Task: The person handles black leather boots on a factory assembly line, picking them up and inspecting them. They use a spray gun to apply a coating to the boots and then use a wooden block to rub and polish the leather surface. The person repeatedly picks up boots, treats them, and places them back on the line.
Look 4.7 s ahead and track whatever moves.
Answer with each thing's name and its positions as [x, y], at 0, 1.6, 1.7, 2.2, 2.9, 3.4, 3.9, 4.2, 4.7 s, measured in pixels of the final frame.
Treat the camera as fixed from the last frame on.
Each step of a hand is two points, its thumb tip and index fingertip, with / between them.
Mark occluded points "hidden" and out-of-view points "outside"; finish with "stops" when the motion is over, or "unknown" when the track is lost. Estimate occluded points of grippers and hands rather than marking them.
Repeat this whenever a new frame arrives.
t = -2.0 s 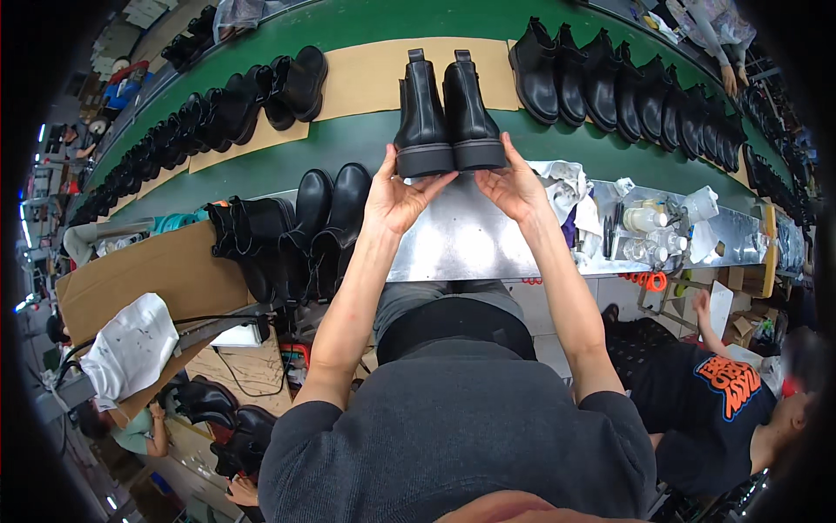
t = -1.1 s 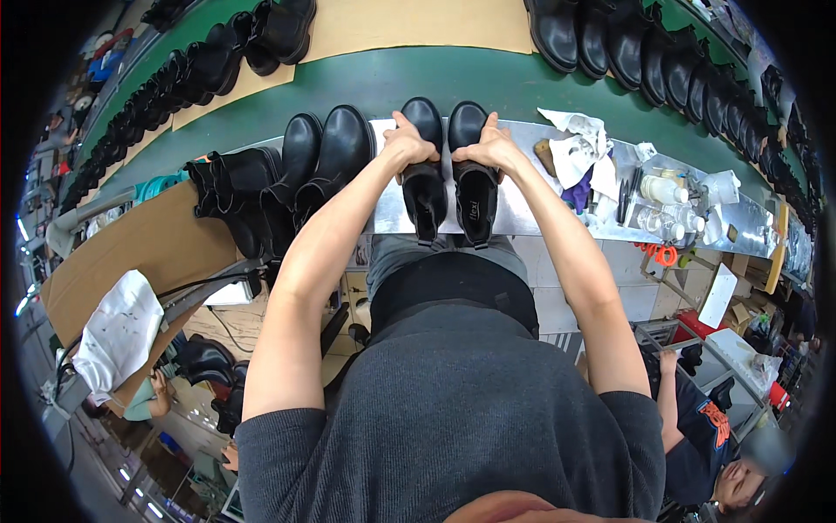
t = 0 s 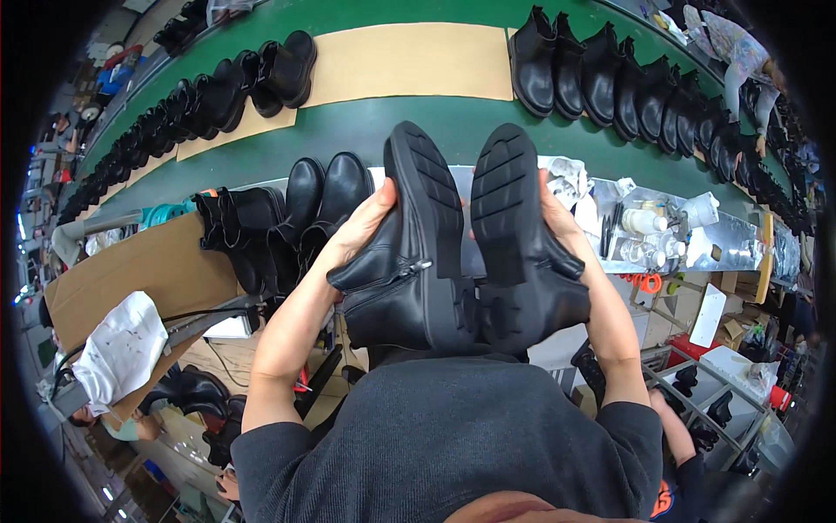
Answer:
black leather ankle boot: [408, 248] [322, 58] [325, 55] [320, 61] stops
black leather ankle boot: [520, 246] [354, 49] [354, 48] [351, 56] stops
black leather ankle boot: [568, 71] [568, 71] [568, 71] [557, 64] [429, 217] [434, 224] [447, 219] [446, 208] [456, 203]
black leather ankle boot: [533, 63] [533, 63] [533, 63] [525, 62] [474, 210] [491, 232] [498, 231] [504, 200] hidden
left hand: [383, 176]/[445, 186] [320, 57]/[322, 49] [321, 56]/[321, 44] [359, 125]/[350, 97] [417, 165]/[418, 177] [458, 188]/[406, 171] [453, 202]/[417, 173] [448, 209]/[435, 193] [448, 181]/[439, 168]
right hand: [541, 166]/[485, 181] [523, 111]/[535, 90] [517, 68]/[538, 36] [542, 77]/[547, 73] [492, 239]/[480, 232] [473, 208]/[519, 184] [533, 212]/[521, 211] [515, 188]/[504, 196] [478, 179]/[476, 189]

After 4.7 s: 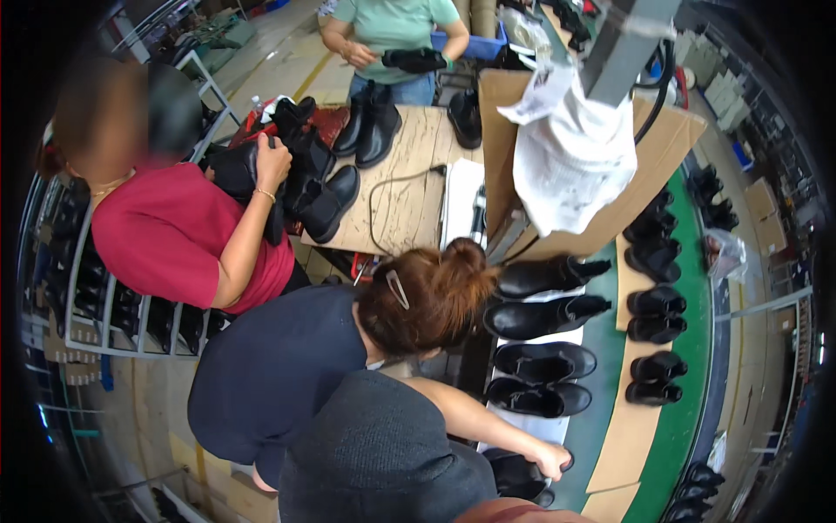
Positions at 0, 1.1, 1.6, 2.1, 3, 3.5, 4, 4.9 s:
black leather ankle boot: [520, 468] [529, 465] [552, 473] [552, 492] [539, 511] [539, 519] [553, 516] [579, 509]
black leather ankle boot: hidden [507, 507] [499, 501] [503, 500] [536, 502] [538, 511] [536, 478] [538, 508]
left hand: [553, 483]/[559, 470] [537, 494]/[541, 468] [530, 463]/[530, 453] [542, 463]/[536, 452] [566, 453]/[539, 465] [561, 466]/[537, 470] [539, 467]/[533, 478] [567, 468]/[576, 451]
right hand: [544, 495]/[530, 484] outside/[504, 514] outside/[491, 516] outside/[488, 515] outside/[507, 506] outside/[504, 508] outside/[547, 504] outside/[540, 511]

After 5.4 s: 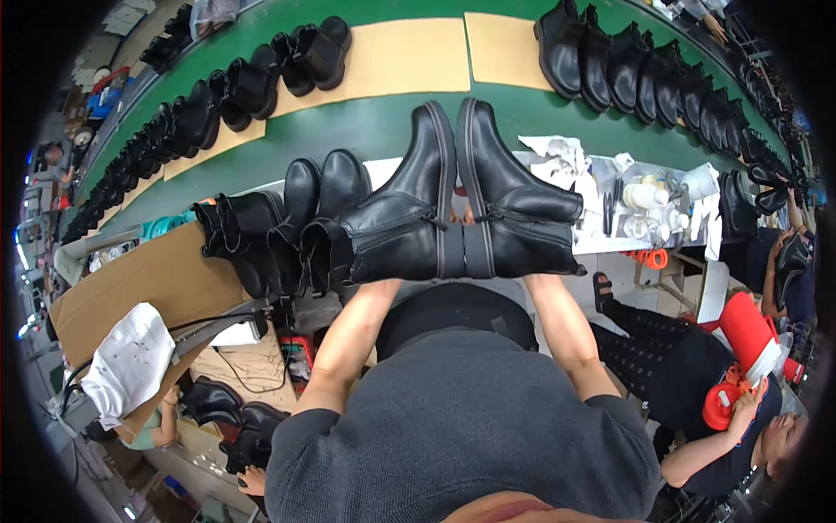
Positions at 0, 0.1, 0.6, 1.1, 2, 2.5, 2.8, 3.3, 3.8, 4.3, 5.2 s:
black leather ankle boot: [402, 209] [400, 210] [431, 178] [423, 117] [423, 202] [406, 251] [404, 254] [393, 222] [408, 233] [399, 228] [205, 364]
black leather ankle boot: [509, 203] [512, 204] [502, 178] [475, 114] [472, 202] [495, 242] [499, 244] [540, 225] [494, 216] [472, 205] [480, 206]
left hand: [427, 200]/[449, 185] [424, 204]/[443, 192] [402, 186]/[409, 161] [387, 138]/[422, 148] [432, 186]/[384, 153] [424, 200]/[390, 164] [424, 199]/[403, 171] [382, 140]/[417, 139] [411, 173]/[378, 145] [400, 175]/[350, 147] [187, 373]/[192, 373]
right hand: [528, 182]/[494, 189] [530, 182]/[499, 190] [524, 155]/[501, 162] [510, 117]/[492, 141] [451, 191]/[487, 147] [466, 205]/[486, 168] [471, 194]/[471, 185] [549, 162]/[514, 162] [470, 184]/[499, 156] [445, 171]/[459, 132] [316, 292]/[281, 268]

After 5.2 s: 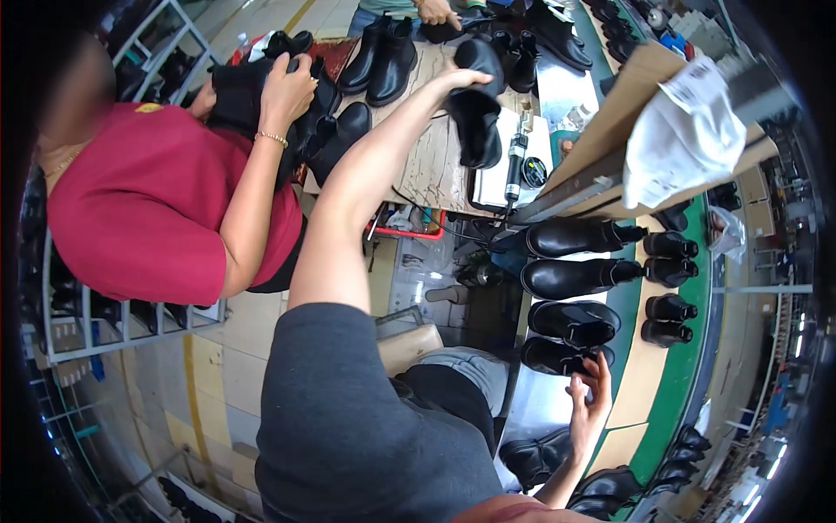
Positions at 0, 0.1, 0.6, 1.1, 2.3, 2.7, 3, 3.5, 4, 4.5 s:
black leather ankle boot: [477, 105] [525, 119] [555, 131] [544, 120] [414, 237] [581, 414] [536, 430] [542, 451] [547, 462] [538, 456]
small tan polishing block: hidden hidden hidden hidden hidden hidden outside [550, 469] [560, 474] [550, 467]
left hand: [485, 79]/[470, 75] [541, 98]/[515, 90] [581, 102]/[550, 95] [562, 94]/[533, 78] [579, 147]/[577, 155] [637, 402]/[611, 409] [568, 435]/[562, 429] [571, 464]/[585, 440] [561, 475]/[581, 456] [555, 469]/[573, 451]
right hand: [576, 380]/[603, 354] [581, 394]/[603, 378] [571, 402]/[589, 388] [551, 416]/[571, 402] [465, 517]/[467, 513] [500, 513]/[499, 514] [505, 521]/[502, 521] [551, 478]/[547, 463] [558, 476]/[555, 474] [545, 469]/[550, 466]

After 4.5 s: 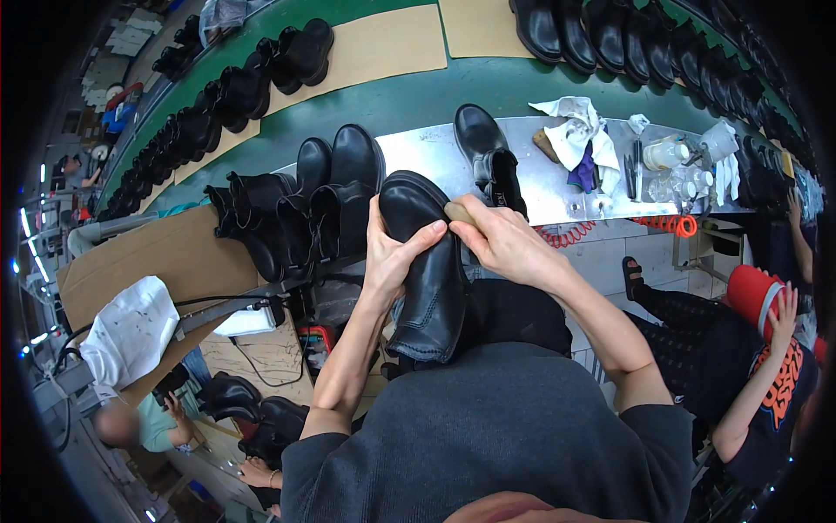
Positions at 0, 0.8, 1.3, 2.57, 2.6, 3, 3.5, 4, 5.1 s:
small tan polishing block: [458, 212] [460, 215] [458, 210] [475, 199] [478, 199] [475, 195] [460, 206] [464, 212] [466, 197]
left hand: [445, 225]/[418, 195] [444, 225]/[416, 197] [443, 223]/[417, 193] [424, 214]/[396, 188] [426, 215]/[398, 187] [437, 217]/[405, 186] [442, 223]/[411, 187] [435, 220]/[408, 188] [432, 209]/[397, 172]
right hand: [458, 228]/[460, 208] [459, 225]/[457, 206] [458, 220]/[462, 211] [501, 208]/[500, 190] [501, 215]/[501, 196] [478, 210]/[480, 181] [466, 213]/[474, 195] [469, 220]/[461, 196] [462, 206]/[452, 196]

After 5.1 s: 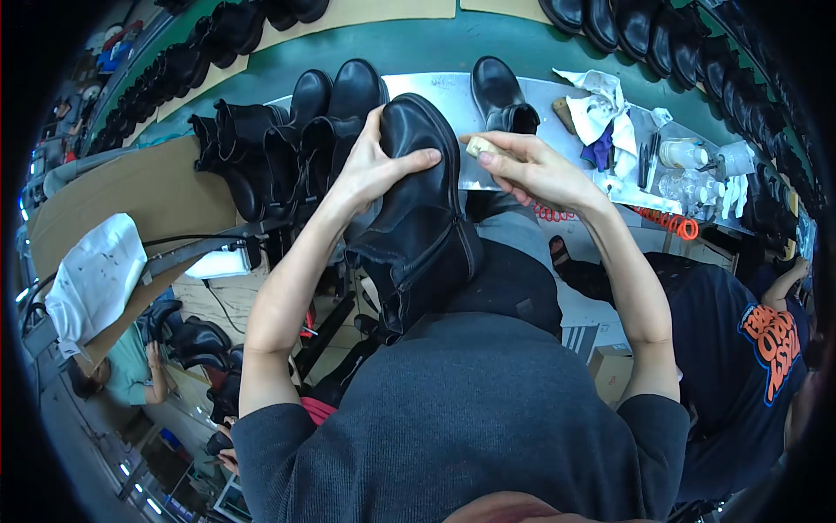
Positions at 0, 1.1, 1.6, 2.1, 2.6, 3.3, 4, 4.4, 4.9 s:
black leather ankle boot: [415, 216] [419, 207] [435, 207] [347, 196] [215, 336] [175, 262] [305, 341] [353, 311] [379, 307]
small tan polishing block: [482, 148] [641, 186] [551, 144] [488, 101] [443, 83] [399, 108] [367, 255] [424, 251] [453, 262]
left hand: [442, 154]/[405, 111] [436, 128]/[402, 105] [469, 133]/[420, 99] [370, 156]/[304, 79] [178, 339]/[169, 339] [145, 262]/[134, 264] [307, 322]/[291, 240] [393, 286]/[384, 209] [429, 287]/[432, 223]
right hand: [478, 156]/[464, 144] [639, 176]/[628, 170] [558, 154]/[548, 133] [494, 109]/[473, 86] [443, 86]/[429, 70] [381, 119]/[388, 93] [364, 264]/[388, 262] [423, 254]/[440, 257] [453, 261]/[468, 265]

